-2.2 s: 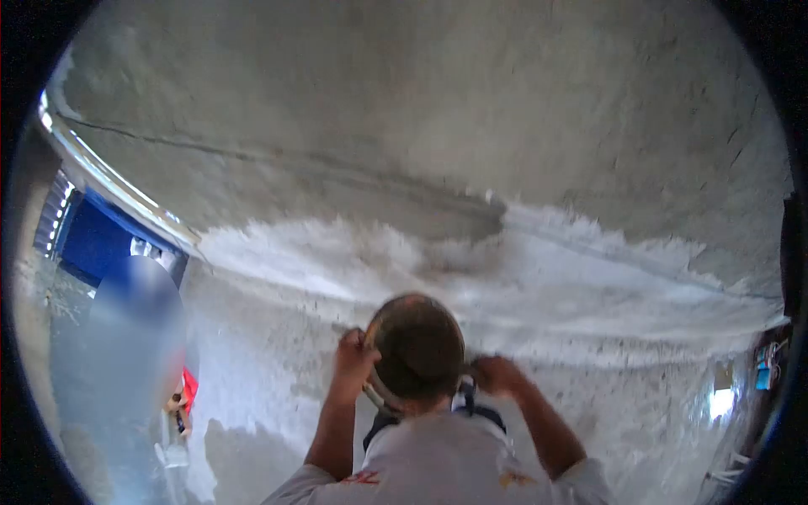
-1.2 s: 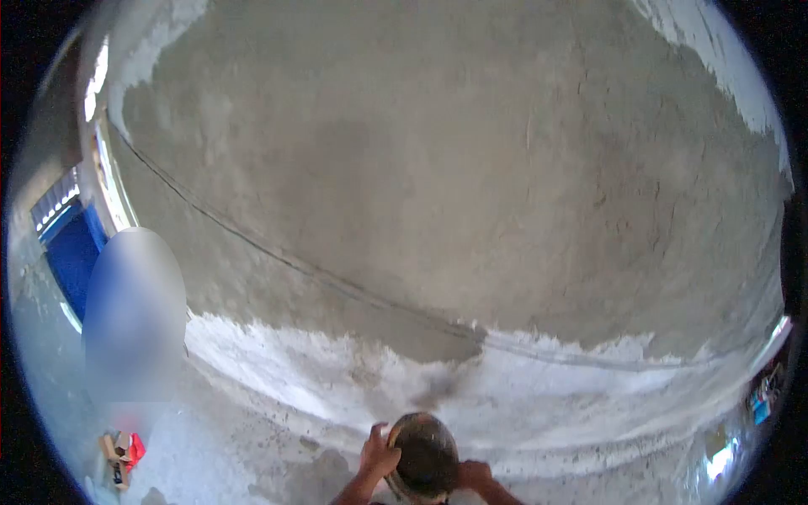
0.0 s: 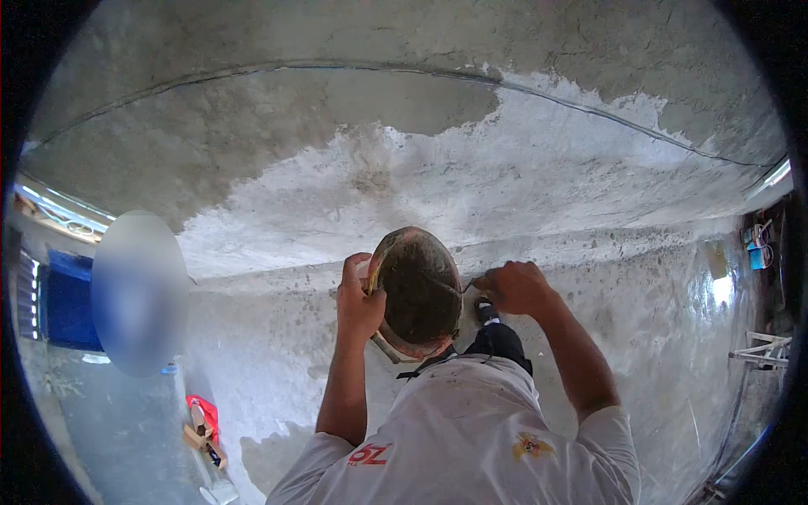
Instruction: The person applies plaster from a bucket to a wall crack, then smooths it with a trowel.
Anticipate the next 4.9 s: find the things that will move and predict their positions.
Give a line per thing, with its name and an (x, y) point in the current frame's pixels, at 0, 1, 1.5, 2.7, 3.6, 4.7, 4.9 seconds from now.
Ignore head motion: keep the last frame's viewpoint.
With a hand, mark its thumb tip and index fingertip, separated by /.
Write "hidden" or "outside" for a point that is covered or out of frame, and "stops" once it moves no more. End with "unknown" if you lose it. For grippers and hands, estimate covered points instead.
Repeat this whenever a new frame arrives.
mortar-stained orange bucket: (414, 294) (487, 230) (485, 226) (450, 234) (435, 255) (434, 262) (432, 267)
pointed plastering trowel: (436, 289) (495, 253) (507, 251) (495, 142) (501, 129) (504, 143) (499, 142)
left hand: (376, 291)/(366, 259) (447, 242)/(426, 207) (445, 228)/(425, 192) (409, 246)/(388, 213) (394, 270)/(370, 240) (397, 282)/(370, 254) (394, 283)/(368, 256)
right hand: (489, 293)/(490, 283) (549, 253)/(546, 264) (551, 276)/(545, 260) (512, 182)/(511, 177) (513, 164)/(511, 165) (516, 181)/(513, 188) (512, 176)/(512, 176)

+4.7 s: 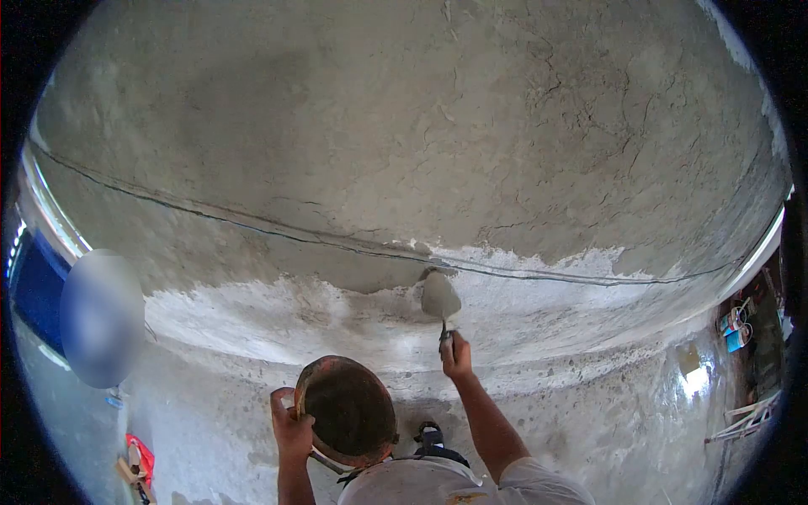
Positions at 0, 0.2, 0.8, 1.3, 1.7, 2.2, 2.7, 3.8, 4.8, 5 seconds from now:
mortar-stained orange bucket: (346, 412) (345, 414) (340, 397) (348, 400) (353, 397) (366, 389) (379, 390) (351, 394) (343, 402) (337, 406)
pointed plastering trowel: (441, 300) (439, 296) (384, 401) (372, 408) (377, 404) (438, 346) (473, 256) (458, 238) (474, 232) (467, 228)
left hand: (310, 422)/(291, 394) (309, 422)/(289, 395) (308, 407)/(292, 378) (315, 405)/(303, 373) (320, 403)/(309, 370) (327, 385)/(314, 354) (339, 381)/(328, 355) (316, 395)/(305, 374) (309, 405)/(297, 383) (307, 410)/(295, 388)
right hand: (446, 340)/(444, 344) (445, 331)/(447, 330) (431, 386)/(424, 373) (398, 393)/(387, 388) (420, 394)/(412, 383) (478, 374)/(482, 358) (521, 299)/(528, 293) (515, 266)/(526, 254) (539, 268)/(542, 252) (537, 249)/(537, 227)

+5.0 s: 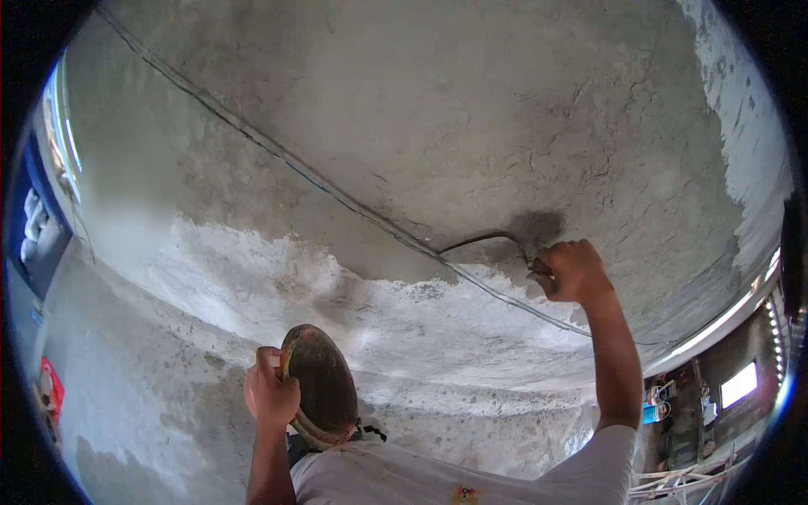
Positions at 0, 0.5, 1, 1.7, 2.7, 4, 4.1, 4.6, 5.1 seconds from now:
pointed plastering trowel: (491, 249) (471, 224) (472, 213) (489, 272) (339, 366) (365, 352) (385, 346) (487, 257) (469, 246)
left hand: (285, 384)/(277, 358) (283, 385)/(274, 362) (272, 383)/(265, 358) (272, 374)/(267, 347) (282, 375)/(276, 346) (283, 371)/(269, 331) (285, 374)/(272, 336) (292, 382)/(283, 356) (285, 383)/(277, 358)
right hand: (543, 281)/(547, 265) (531, 247)/(534, 232) (538, 249)/(540, 233) (525, 312)/(533, 308) (383, 372)/(377, 364) (400, 365)/(407, 354) (418, 363)/(427, 351) (523, 306)/(528, 287) (515, 286)/(517, 272)

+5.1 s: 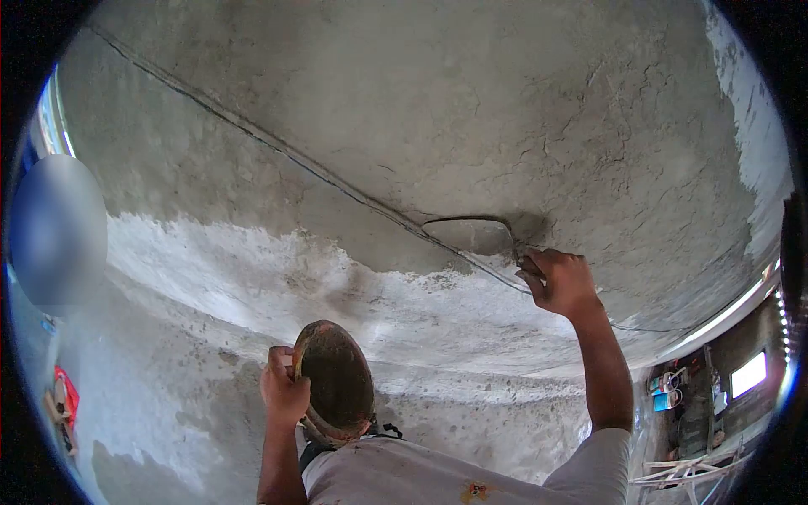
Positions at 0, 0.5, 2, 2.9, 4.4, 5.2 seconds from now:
mortar-stained orange bucket: (333, 381) (325, 382) (319, 389) (302, 390) (346, 403) (347, 398)
pointed plastering trowel: (482, 236) (500, 244) (500, 230) (331, 389) (378, 409) (371, 405)
long thin electrical cable: (454, 251) (454, 251) (454, 251) (454, 251) (463, 283) (436, 252)
left hand: (298, 381)/(289, 356) (290, 380)/(283, 357) (282, 388)/(272, 366) (265, 389)/(256, 361) (309, 417)/(283, 391) (313, 415)/(288, 388)
right hand: (530, 276)/(532, 262) (543, 284)/(547, 272) (530, 283)/(537, 266) (357, 412)/(352, 397) (503, 300)/(497, 296) (397, 403)/(389, 376)

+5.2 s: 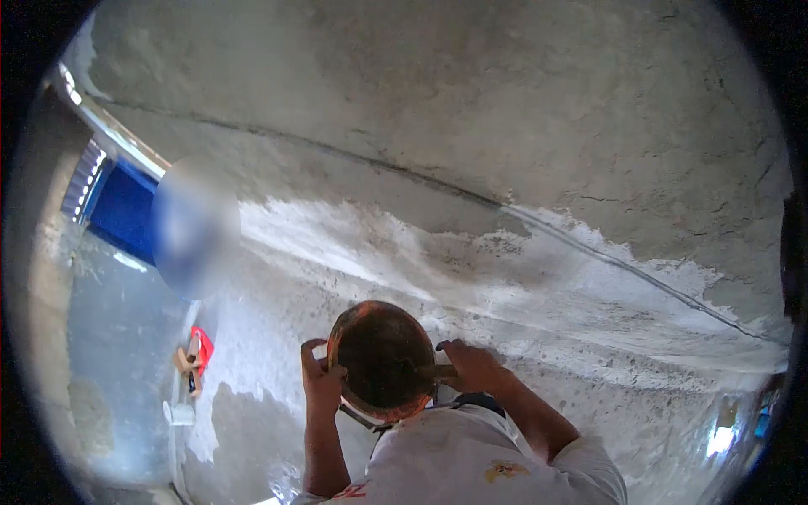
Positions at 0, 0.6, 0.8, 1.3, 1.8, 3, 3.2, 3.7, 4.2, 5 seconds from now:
mortar-stained orange bucket: (381, 361) (385, 357) (385, 354) (376, 349) (376, 348) (332, 332) (334, 338) (325, 344) (312, 344) (311, 343)
pointed plastering trowel: (414, 372) (416, 371) (409, 370) (400, 347) (434, 317) (479, 232) (487, 245) (472, 231) (456, 229) (462, 229)
left hand: (342, 371)/(324, 344) (345, 365)/(328, 338) (344, 363)/(328, 334) (340, 356)/(322, 328) (338, 355)/(321, 327) (297, 337)/(286, 311) (296, 341)/(286, 315) (289, 351)/(277, 325) (279, 354)/(266, 328) (278, 350)/(264, 329)
right hand: (443, 376)/(442, 346) (442, 386)/(440, 369) (445, 386)/(434, 371) (464, 373)/(451, 351) (473, 359)/(474, 342) (464, 281)/(468, 281) (469, 291)/(467, 295) (450, 275)/(448, 276) (430, 271)/(425, 273) (430, 269)/(424, 271)

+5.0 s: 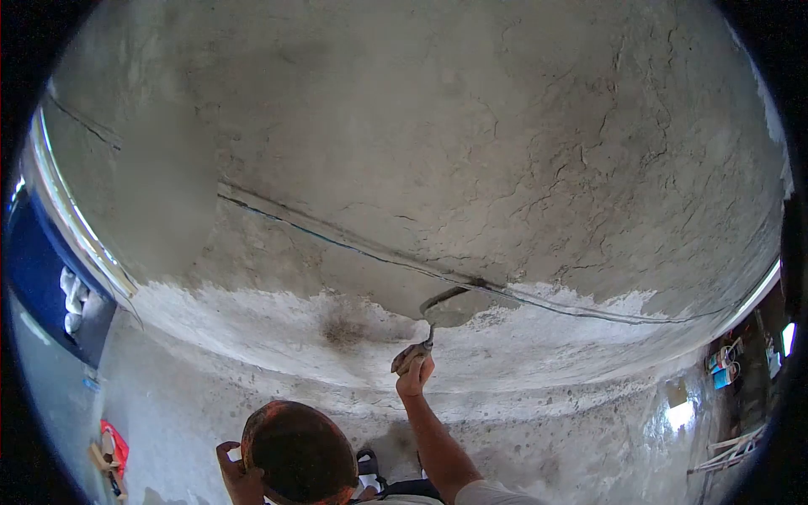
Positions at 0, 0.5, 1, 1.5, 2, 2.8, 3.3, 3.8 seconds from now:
mortar-stained orange bucket: (299, 454) (296, 459) (297, 459) (302, 458) (313, 462) (312, 458) (324, 450) (339, 451)
pointed plastering trowel: (444, 312) (425, 302) (421, 303) (435, 328) (440, 314) (443, 381) (355, 445) (362, 455)
left hand: (260, 470)/(235, 447) (259, 477)/(232, 453) (260, 478)/(234, 452) (264, 476)/(238, 450) (274, 480)/(248, 453) (277, 469)/(255, 445) (288, 462)/(268, 435) (302, 460)/(283, 431)
right hand: (421, 354)/(409, 358) (403, 346)/(393, 347) (409, 353)/(407, 358) (430, 370)/(425, 373) (435, 362)/(440, 363) (449, 429)/(451, 424) (400, 439)/(395, 432) (403, 440)/(387, 435)

